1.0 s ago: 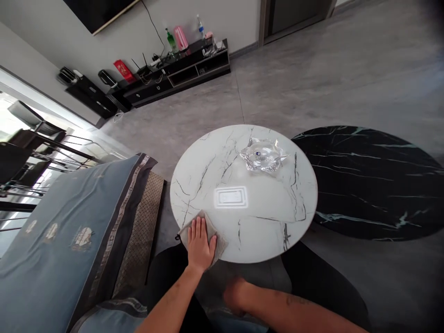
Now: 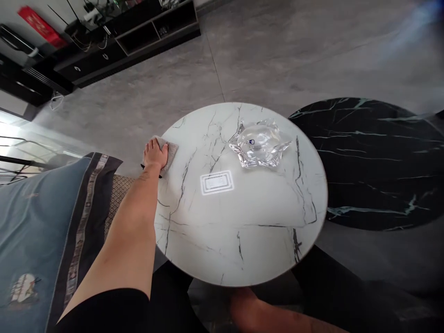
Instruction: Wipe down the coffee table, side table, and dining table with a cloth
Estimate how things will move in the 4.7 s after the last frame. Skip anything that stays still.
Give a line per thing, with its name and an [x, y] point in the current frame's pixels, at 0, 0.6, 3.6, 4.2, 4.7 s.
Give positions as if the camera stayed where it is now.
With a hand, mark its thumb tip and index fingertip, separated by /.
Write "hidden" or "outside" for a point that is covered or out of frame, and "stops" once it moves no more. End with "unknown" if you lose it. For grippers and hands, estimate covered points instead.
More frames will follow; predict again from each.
gray cleaning cloth: [161, 155] [157, 221] [217, 268] [245, 200] [306, 187]
left hand: [166, 144]/[154, 139] [162, 214]/[149, 201] [233, 292]/[238, 260] [264, 200]/[250, 177] [338, 194]/[319, 164]

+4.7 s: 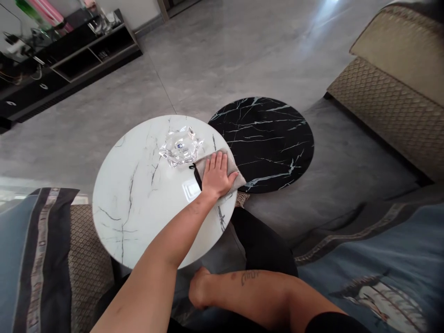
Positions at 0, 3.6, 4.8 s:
gray cleaning cloth: [220, 173] [220, 182] [149, 227]
left hand: [237, 172]/[225, 154] [234, 185]/[224, 166] [163, 223]/[151, 208]

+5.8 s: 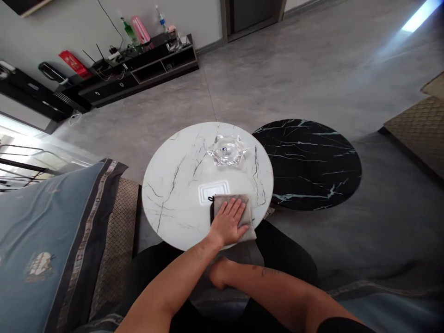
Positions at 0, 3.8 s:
gray cleaning cloth: [232, 217] [150, 204]
left hand: [247, 226]/[243, 203] [150, 193]/[137, 198]
right hand: [221, 287]/[219, 285] [220, 279]/[218, 271]

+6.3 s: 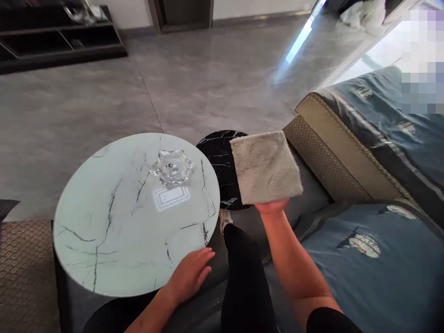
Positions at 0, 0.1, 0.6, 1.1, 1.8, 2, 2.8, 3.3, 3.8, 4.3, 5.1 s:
gray cleaning cloth: [265, 167] [248, 165] [236, 173] [261, 180] [218, 159] [211, 148] [257, 150] [259, 157] [209, 146] [250, 145] [256, 195]
left hand: [208, 269]/[215, 255] [207, 262]/[213, 249] [224, 266]/[227, 255] [231, 293]/[230, 278] [231, 265]/[236, 258] [230, 261]/[234, 253] [231, 263]/[233, 248] [233, 266]/[236, 256] [228, 257]/[231, 246] [227, 261]/[230, 246] [231, 268]/[232, 251]
right hand: [280, 177]/[261, 167] [276, 187]/[258, 181] [233, 173]/[232, 162] [249, 180]/[253, 168] [210, 166]/[203, 156] [202, 155]/[197, 146] [252, 146]/[259, 139] [253, 153]/[260, 145] [198, 152]/[195, 143] [243, 139]/[251, 133] [244, 199]/[243, 184]

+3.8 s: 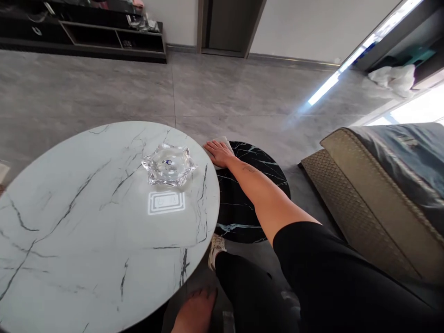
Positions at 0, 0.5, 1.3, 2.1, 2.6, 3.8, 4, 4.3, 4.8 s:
gray cleaning cloth: [220, 152] [267, 163] [264, 227] [261, 192] [241, 181] [231, 204] [232, 213] [232, 227] [270, 225]
left hand: [207, 309]/[215, 290] [204, 319]/[214, 291] [207, 332]/[214, 301] [199, 322]/[207, 298] [193, 326]/[208, 305] [200, 323]/[210, 292] [201, 322]/[209, 296] [200, 313]/[207, 290] [197, 309]/[205, 287]
right hand: [205, 155]/[205, 144] [260, 154]/[270, 150] [248, 227]/[250, 207] [248, 185]/[256, 175] [227, 183]/[227, 170] [216, 206]/[215, 189] [214, 219]/[214, 199] [211, 237]/[210, 214] [264, 247]/[254, 225]

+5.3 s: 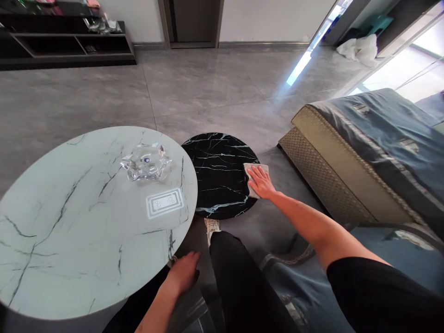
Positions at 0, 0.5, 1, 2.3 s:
gray cleaning cloth: [257, 179] [223, 140] [200, 142] [257, 164]
left hand: [194, 274]/[201, 255] [187, 270]/[198, 252] [183, 267]/[193, 251] unknown
right hand: [249, 182]/[247, 170] [210, 140]/[214, 132] [190, 143]/[191, 135] [241, 166]/[242, 155]

